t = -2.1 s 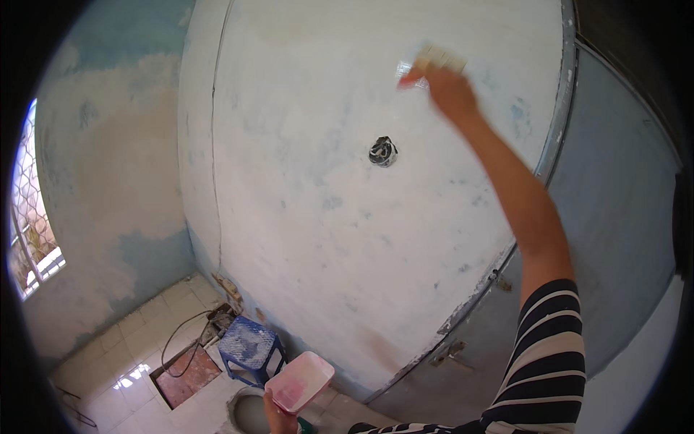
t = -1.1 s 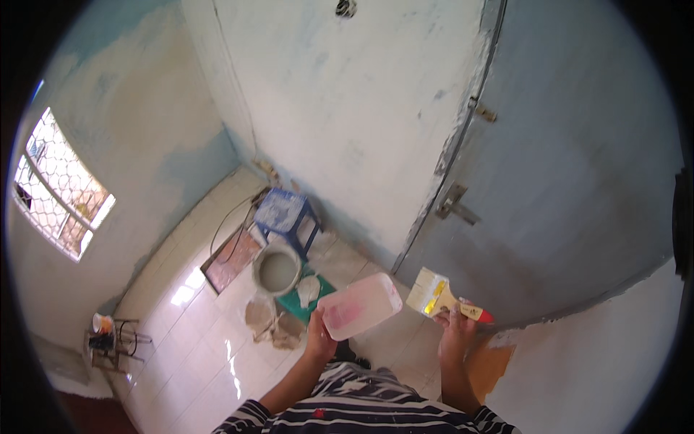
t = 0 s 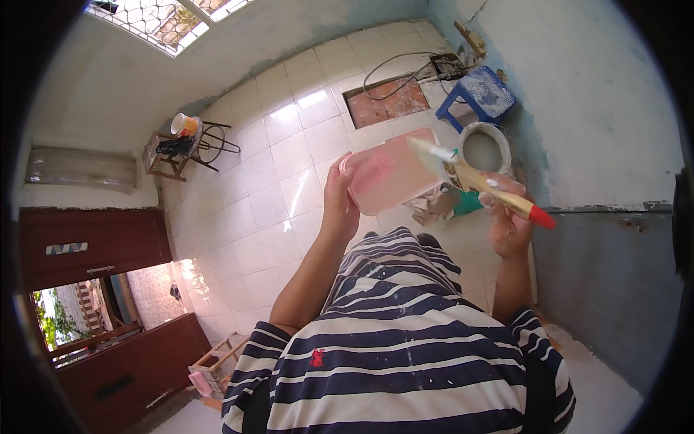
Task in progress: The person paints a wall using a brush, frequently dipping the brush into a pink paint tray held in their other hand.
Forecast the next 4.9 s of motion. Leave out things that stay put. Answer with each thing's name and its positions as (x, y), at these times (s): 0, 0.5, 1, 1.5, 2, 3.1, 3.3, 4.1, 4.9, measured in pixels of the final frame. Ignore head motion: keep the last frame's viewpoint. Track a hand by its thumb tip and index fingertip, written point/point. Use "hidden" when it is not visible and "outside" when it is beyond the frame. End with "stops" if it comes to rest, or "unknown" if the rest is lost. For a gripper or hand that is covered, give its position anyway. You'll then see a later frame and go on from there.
wooden paint brush with red tip: (468, 178) (392, 82) (398, 23) outside outside (625, 71) hidden hidden hidden
pink plastic paint tray: (393, 173) (368, 87) (387, 27) (424, 1) outside (562, 33) (564, 36) (546, 27) (545, 31)
left hand: (348, 169)/(354, 154) (320, 75)/(335, 68) (350, 10)/(362, 12) outside outside (550, 12)/(561, 25) (552, 13)/(563, 28) (532, 8)/(541, 20) (533, 11)/(542, 25)
right hand: (490, 195)/(495, 181) (406, 97)/(395, 83) (412, 29)/(402, 18) outside outside (632, 86)/(635, 91) unknown

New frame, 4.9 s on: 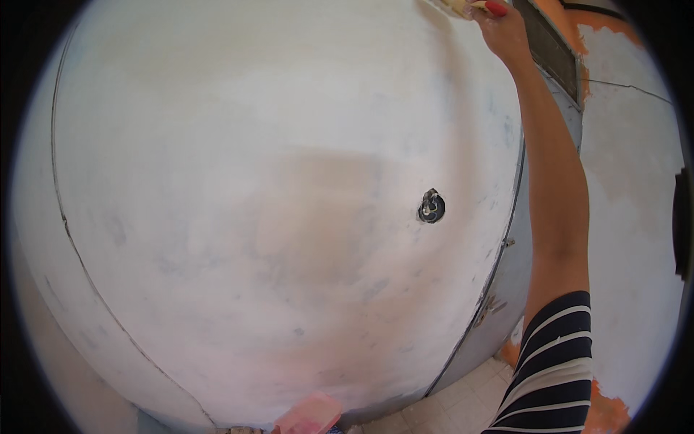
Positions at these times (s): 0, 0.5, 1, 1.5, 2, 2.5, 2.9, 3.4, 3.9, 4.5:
wooden paint brush with red tip: (464, 7) (419, 196) (435, 74) (409, 137) (408, 192) (415, 81) (399, 101) (403, 48) (404, 97) (412, 5)
pink plastic paint tray: (308, 417) (311, 418) (306, 416) (312, 415) (303, 421) (313, 420) (299, 426) (313, 424) (310, 432) (326, 426)
left hand: (277, 422)/(293, 412) (278, 424)/(294, 415) (293, 428)/(296, 417) (281, 420)/(294, 412) (279, 433)/(288, 420) (282, 427)/(296, 419) outside/(278, 424) outside/(291, 427) outside/(304, 431) outside/(318, 431)
right hand: (474, 14)/(471, 12) (432, 208)/(430, 201) (447, 85)/(448, 75) (424, 140)/(424, 140) (424, 232)/(411, 215) (434, 77)/(433, 79) (420, 121)/(415, 115) (419, 42)/(415, 36) (424, 111)/(421, 106) (431, 11)/(422, 9)

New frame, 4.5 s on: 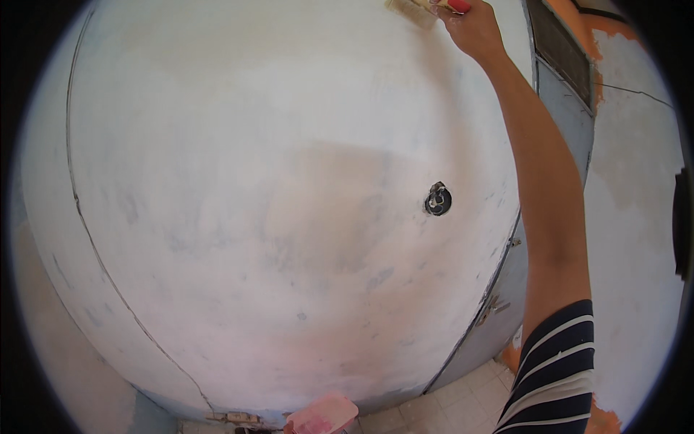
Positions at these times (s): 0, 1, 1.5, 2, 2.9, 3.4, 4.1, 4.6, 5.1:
wooden paint brush with red tip: (425, 5) (375, 367) (305, 430) outside outside (407, 330) outside (357, 60) (363, 175)
pink plastic paint tray: (322, 414) (300, 431) (258, 432) outside (265, 433) (272, 410) (274, 408) (280, 402) (276, 407)
left hand: (317, 428)/(314, 418) (261, 430)/(276, 423) outside/(228, 431) outside outside (246, 421)/(248, 411) (247, 422)/(255, 414) (260, 416)/(257, 409) (264, 428)/(256, 420)
right hand: (444, 12)/(435, 9) (397, 372)/(406, 362) (326, 427)/(333, 420) outside outside (447, 343)/(454, 330) outside (375, 47)/(377, 44) (380, 190)/(371, 179)

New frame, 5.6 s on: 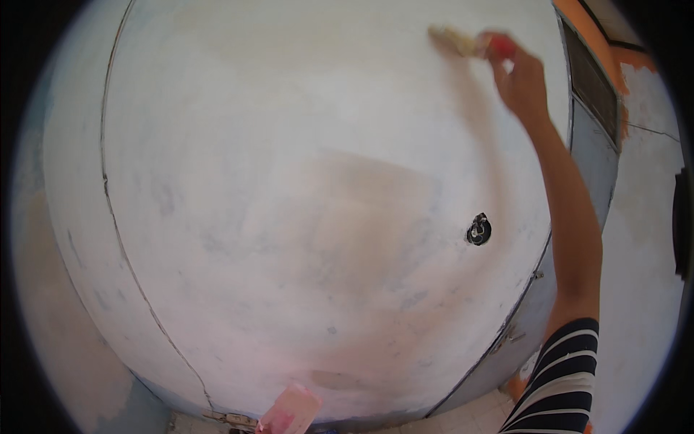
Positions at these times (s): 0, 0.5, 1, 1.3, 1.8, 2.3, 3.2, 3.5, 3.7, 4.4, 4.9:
wooden paint brush with red tip: (468, 44) (469, 47) (392, 291) (476, 32) (421, 217) (439, 107) (421, 194) (415, 169) (497, 32) (368, 378) (342, 417)
pink plastic paint tray: (291, 410) (292, 411) (288, 414) (290, 413) (276, 416) (281, 416) (276, 426) (284, 426) (283, 423) (280, 408) (282, 399)
left hand: (270, 425)/(269, 417) (269, 423)/(266, 416) (275, 433)/(265, 422) (271, 427)/(267, 420) (257, 431)/(254, 424) outside/(260, 426) outside outside/(257, 432) (258, 428)/(260, 423) (255, 414)/(255, 404) (258, 408)/(255, 385)
right hand: (486, 48)/(484, 37) (490, 37)/(489, 33) (412, 304)/(408, 300) (490, 27)/(490, 21) (437, 221)/(435, 209) (454, 127)/(448, 116) (436, 211)/(433, 202) (438, 164)/(434, 156) (489, 39)/(487, 29) (385, 393)/(386, 388) (375, 426)/(375, 423)

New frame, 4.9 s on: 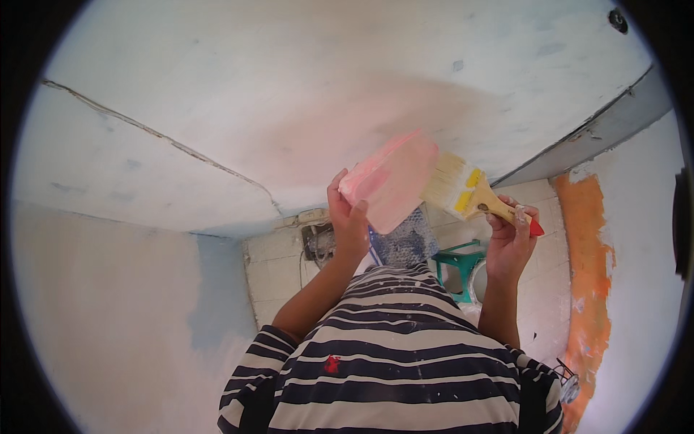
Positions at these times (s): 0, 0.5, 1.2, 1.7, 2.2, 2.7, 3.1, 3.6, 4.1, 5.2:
wooden paint brush with red tip: (478, 195) (484, 180) (485, 199) (450, 250) (437, 280) (431, 290) (413, 294) (362, 300) (320, 325) (330, 297)
pink plastic paint tray: (390, 180) (434, 174) (450, 196) (415, 232) (404, 272) (391, 285) (374, 299) (337, 297) (311, 304) (306, 297)
left hand: (365, 203)/(348, 171) (422, 219)/(377, 170) (438, 235)/(396, 203) (401, 268)/(367, 246) (377, 300)/(358, 271) (361, 317)/(343, 279) (347, 334)/(323, 293) (319, 331)/(297, 300) (300, 342)/(276, 307) (294, 333)/(269, 305)
right hand: (522, 210)/(519, 206) (500, 186)/(512, 184) (497, 207)/(503, 203) (454, 259)/(461, 245) (440, 288)/(451, 283) (434, 291)/(442, 286) (414, 302)/(423, 292) (367, 297)/(366, 295) (323, 323)/(317, 323) (346, 300)/(344, 286)

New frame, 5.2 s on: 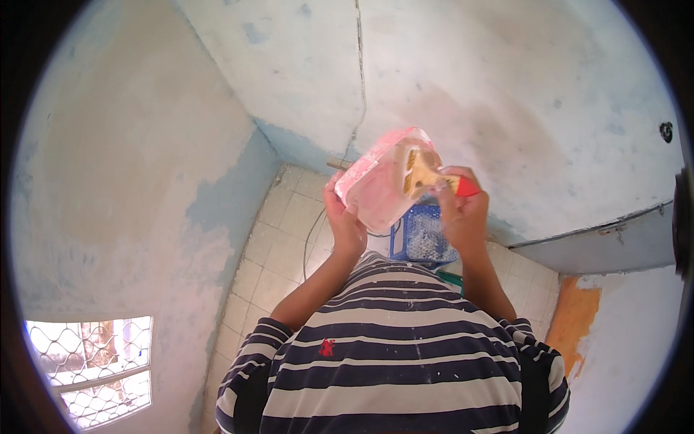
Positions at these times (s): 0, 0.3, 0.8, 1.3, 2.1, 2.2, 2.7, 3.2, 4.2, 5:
wooden paint brush with red tip: (424, 177) (381, 206) (417, 170) (429, 175) (391, 221) (409, 200) (427, 211) (455, 228) (607, 162) hidden
pink plastic paint tray: (387, 179) (383, 180) (383, 185) (392, 191) (391, 199) (391, 199) (403, 201) (432, 224) (458, 182) (460, 144)
left hand: (354, 202)/(341, 173) (351, 203)/(339, 179) (351, 205)/(340, 179) (358, 207)/(348, 183) (354, 211)/(342, 192) (353, 211)/(341, 190) (362, 207)/(352, 188) (404, 234)/(393, 203) (427, 177)/(429, 169) (432, 139)/(444, 137)
right hand: (437, 184)/(440, 174) (399, 214)/(395, 202) (424, 182)/(422, 169) (436, 189)/(436, 177) (408, 241)/(396, 233) (421, 227)/(411, 215) (433, 225)/(433, 209) (452, 233)/(455, 218) (610, 172)/(614, 162) unknown

